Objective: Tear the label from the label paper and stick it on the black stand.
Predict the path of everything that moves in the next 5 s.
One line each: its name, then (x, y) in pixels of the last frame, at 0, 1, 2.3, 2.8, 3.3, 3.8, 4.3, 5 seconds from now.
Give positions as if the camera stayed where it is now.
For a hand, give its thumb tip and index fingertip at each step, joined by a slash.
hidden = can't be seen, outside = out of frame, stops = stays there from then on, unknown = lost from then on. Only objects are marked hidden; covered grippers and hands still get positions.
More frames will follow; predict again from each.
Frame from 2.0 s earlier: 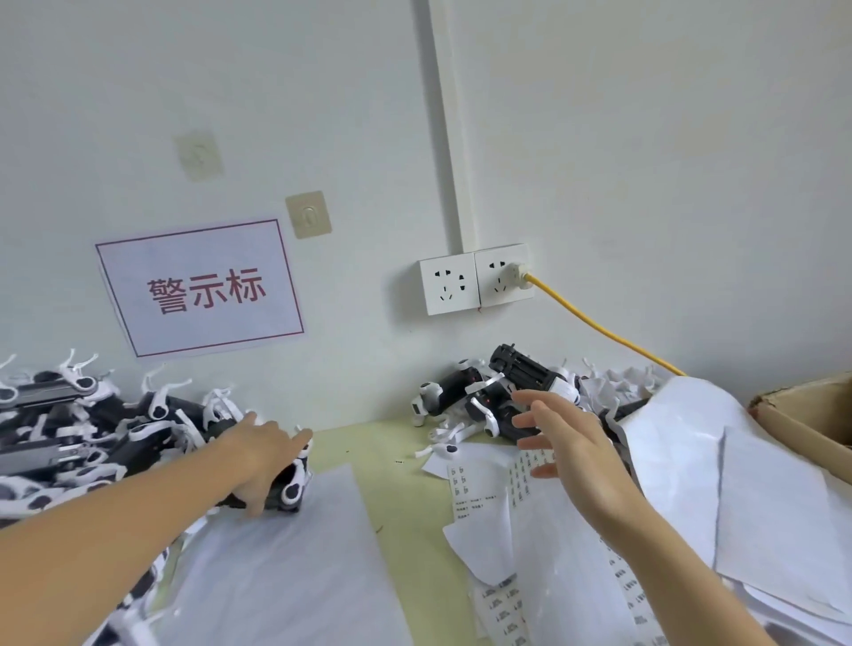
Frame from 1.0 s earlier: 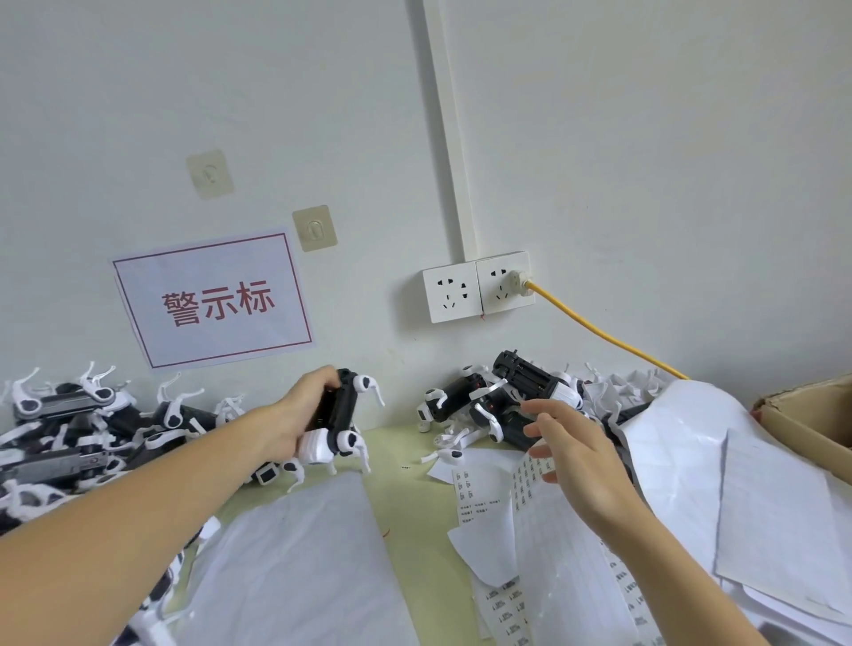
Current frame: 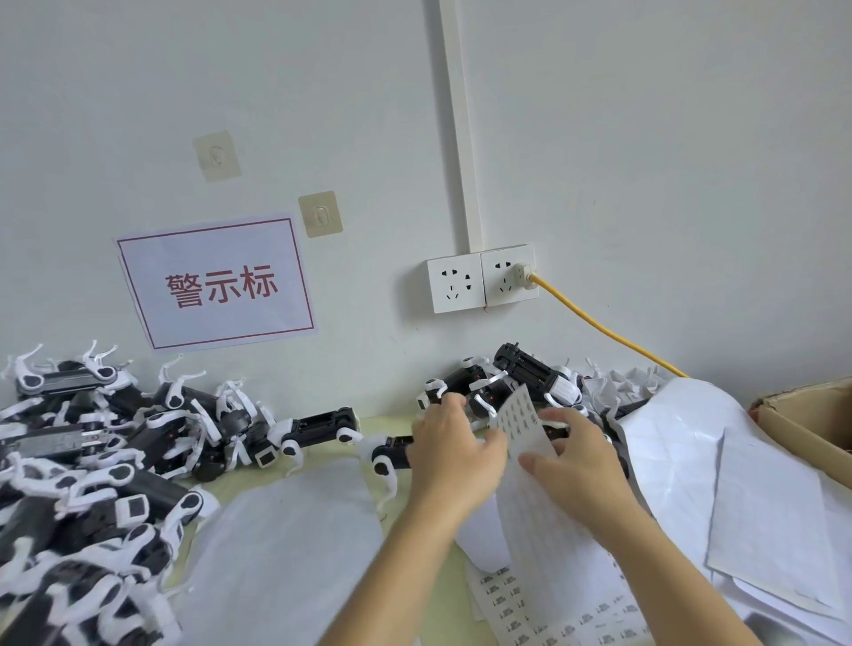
white label sheet: (549, 513) (483, 467) (508, 498) (516, 494) (519, 493) (573, 556) (547, 597) (547, 597)
small printed label: hidden hidden hidden hidden (484, 434) (446, 424) (441, 426) hidden
left hand: (486, 424)/(468, 398) (461, 416)/(472, 428) (473, 427)/(485, 438) (481, 431)/(489, 439) (477, 432)/(482, 447) (438, 437)/(446, 441) (438, 436)/(447, 440) (405, 488)/(420, 413)
right hand: (526, 456)/(535, 412) (488, 432)/(480, 424) (490, 433)/(525, 467) (493, 435)/(518, 461) (508, 441)/(497, 447) (549, 434)/(541, 436) (458, 464)/(437, 470) (478, 451)/(469, 443)

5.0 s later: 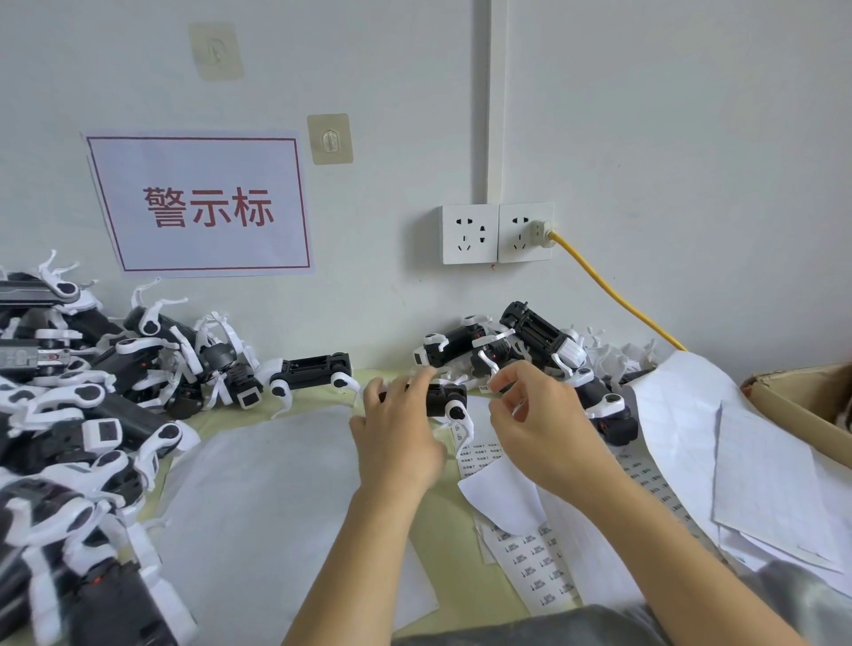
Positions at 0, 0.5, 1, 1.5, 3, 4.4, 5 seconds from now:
black stand with white legs: (426, 400) (433, 405) (448, 368) (441, 365) (472, 381) stops
left hand: (411, 433)/(431, 359) (405, 421)/(419, 402) (478, 362)/(446, 361) (463, 356)/(426, 311) (500, 388)/(490, 322) (507, 380)/(492, 322) (502, 380)/(496, 324)
right hand: (494, 398)/(488, 389) (490, 396)/(488, 389) (500, 372)/(500, 372) (501, 358)/(502, 366) (503, 373)/(500, 388) (503, 371)/(498, 384) (499, 372)/(492, 382)

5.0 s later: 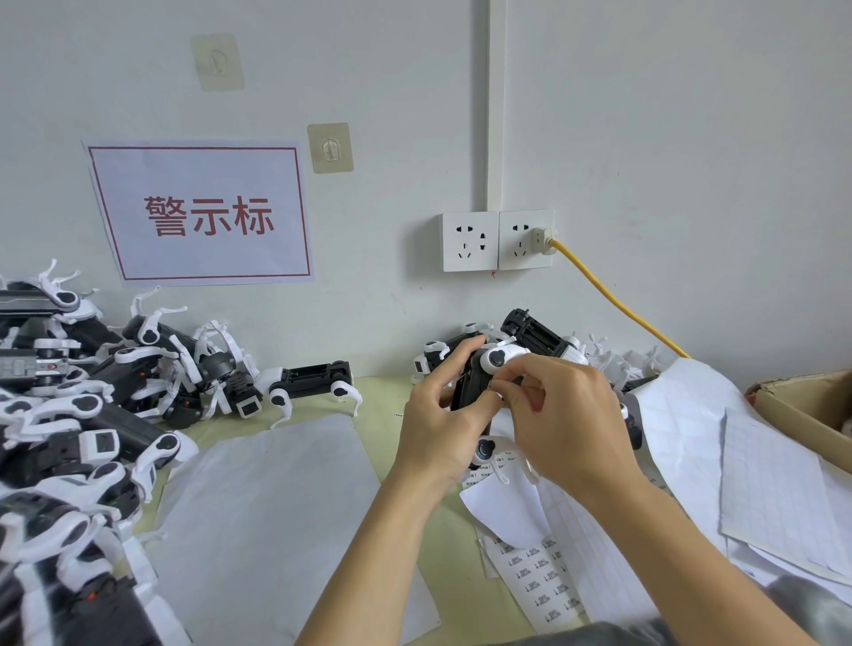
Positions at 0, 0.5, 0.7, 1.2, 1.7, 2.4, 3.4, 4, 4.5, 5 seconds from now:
black stand with white legs: (473, 389) (473, 390) (473, 389) (472, 390) (469, 388) (459, 386) (459, 391) (483, 400) (508, 381) (481, 354)
small printed label: hidden hidden hidden hidden hidden hidden hidden hidden (519, 370) (497, 354)
left hand: (503, 389)/(497, 333) (501, 393)/(508, 339) (504, 392)/(509, 340) (505, 392)/(509, 340) (492, 383)/(490, 328) (483, 383)/(474, 326) (482, 375)/(472, 339) (504, 382)/(496, 343) (536, 407)/(505, 364) (462, 350)/(444, 363)
right hand: (500, 381)/(494, 391) (508, 379)/(496, 388) (509, 379)/(495, 381) (505, 377)/(496, 379) (515, 365)/(507, 371) (510, 393)/(466, 380) (516, 368)/(504, 328) (501, 351)/(504, 322) (528, 335)/(536, 344) (529, 345)/(536, 332)

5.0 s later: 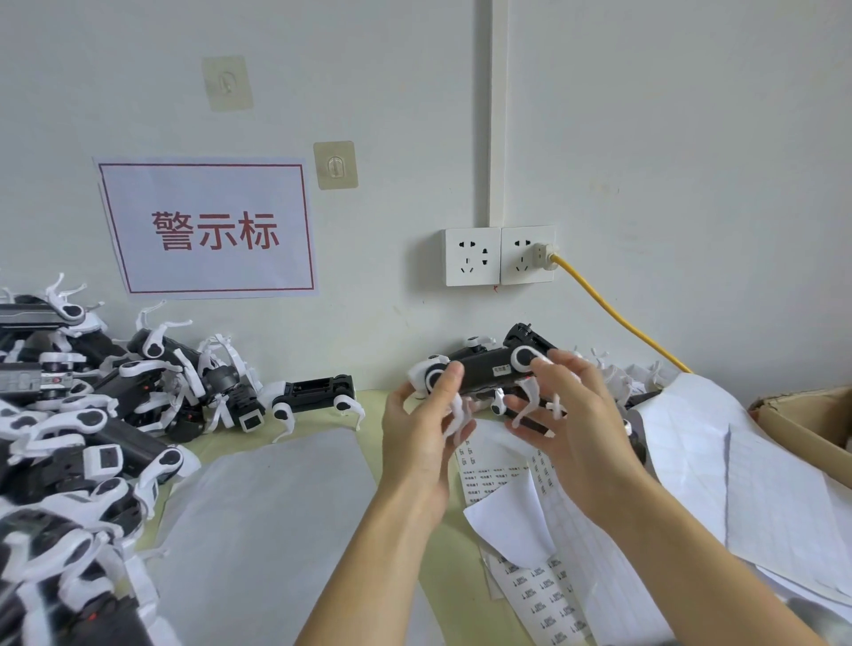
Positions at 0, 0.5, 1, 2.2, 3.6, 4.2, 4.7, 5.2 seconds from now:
black stand with white legs: (485, 370) (474, 376) (480, 376) (767, 247) hidden hidden hidden hidden
black stand with white legs: (317, 394) (317, 394) (317, 394) (317, 394) (372, 367) (441, 420) (408, 437) (408, 437)
white label sheet: (588, 549) (588, 549) (588, 549) (588, 549) (604, 537) (583, 510) (531, 475) (522, 475)
left hand: (467, 366)/(447, 378) (490, 377)/(420, 343) (479, 373)/(424, 345) (410, 400)/(425, 403) (389, 382)/(368, 372) (449, 419)/(428, 394) (488, 417)/(501, 445) (481, 413)/(494, 428)
right hand: (533, 362)/(539, 348) (509, 370)/(510, 359) (516, 366)/(513, 358) (810, 353)/(761, 332) (614, 415)/(605, 423) (558, 441)/(574, 384) (515, 414)/(525, 372) (503, 418)/(490, 406)

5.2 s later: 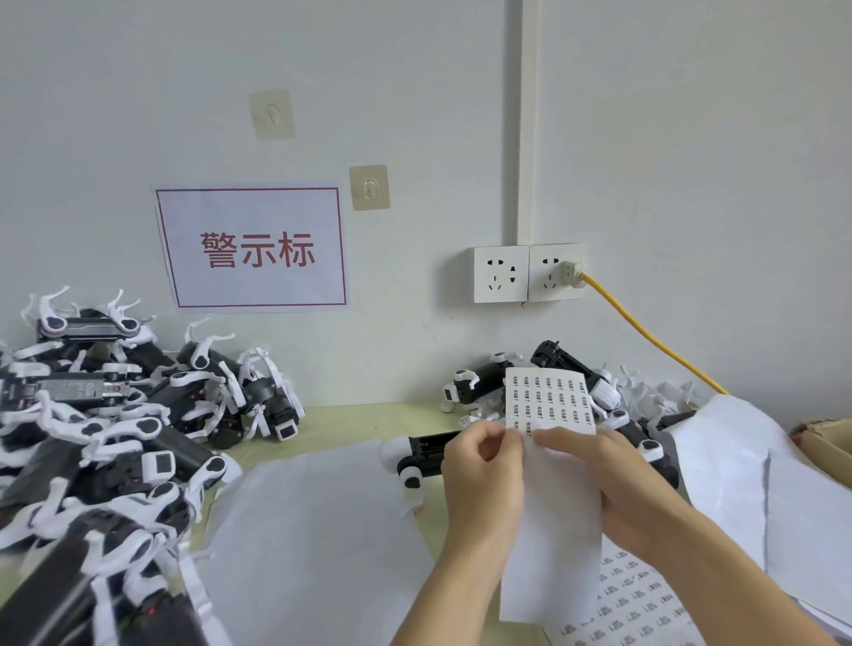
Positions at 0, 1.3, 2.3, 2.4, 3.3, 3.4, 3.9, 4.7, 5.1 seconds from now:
white label sheet: (551, 495) (573, 506) (589, 509) (595, 509) (622, 524) (629, 533) (630, 593) stops
left hand: (510, 433)/(523, 448) (524, 442)/(542, 444) (533, 447)/(548, 459) (538, 444)/(553, 456) (539, 462)/(549, 477) (533, 466)/(544, 486) (501, 448)/(514, 457) (448, 454)/(439, 400) (448, 457)/(440, 434)
right hand: (533, 438)/(519, 426) (538, 454)/(527, 452) (546, 454)/(549, 474) (548, 451)/(552, 471) (568, 475)/(577, 421) (572, 480)/(579, 416) (528, 454)/(492, 456) (520, 457)/(512, 448) (519, 449)/(513, 449)

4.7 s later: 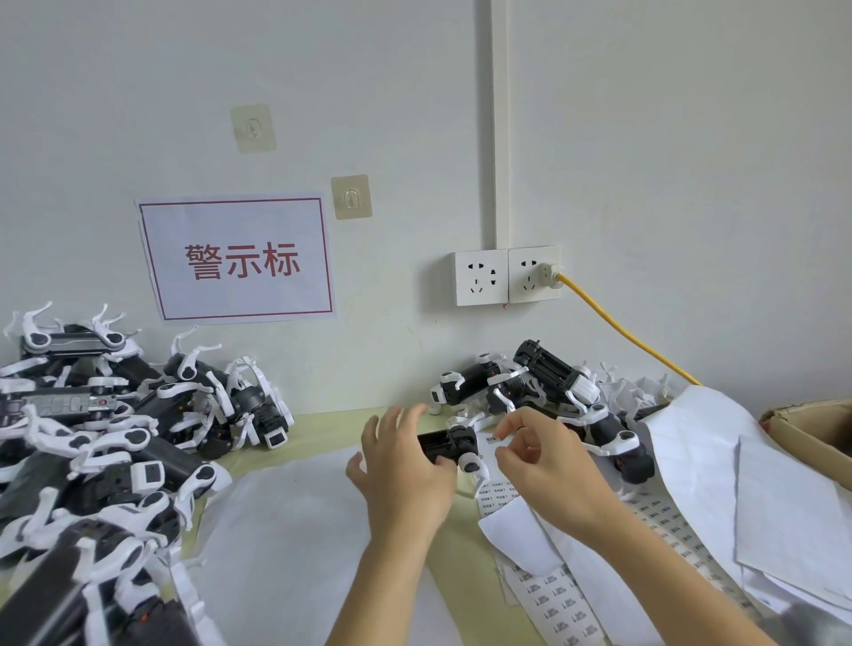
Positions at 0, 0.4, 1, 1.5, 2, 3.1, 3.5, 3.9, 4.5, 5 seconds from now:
black stand with white legs: (434, 446) (435, 450) (483, 436) (486, 438) (483, 440) (481, 439) (479, 440) (480, 439) (482, 441) (474, 437)
small printed label: (490, 437) (491, 438) (503, 429) (503, 433) hidden hidden hidden hidden hidden (480, 420)
left hand: (433, 451)/(423, 399) (434, 454)/(425, 433) (504, 436)/(478, 407) (511, 442)/(490, 382) (505, 447)/(484, 383) (503, 439)/(489, 385) (502, 438)/(490, 386) (502, 438)/(491, 386) (504, 441)/(495, 389) (476, 430)/(470, 384)
right hand: (502, 450)/(493, 442) (500, 443)/(495, 443) (511, 430)/(509, 439) (514, 432)/(510, 445) (506, 436)/(508, 448) (503, 433)/(503, 442) (499, 430)/(493, 429) (500, 428)/(495, 428) (496, 420)/(504, 419) (516, 442)/(475, 423)

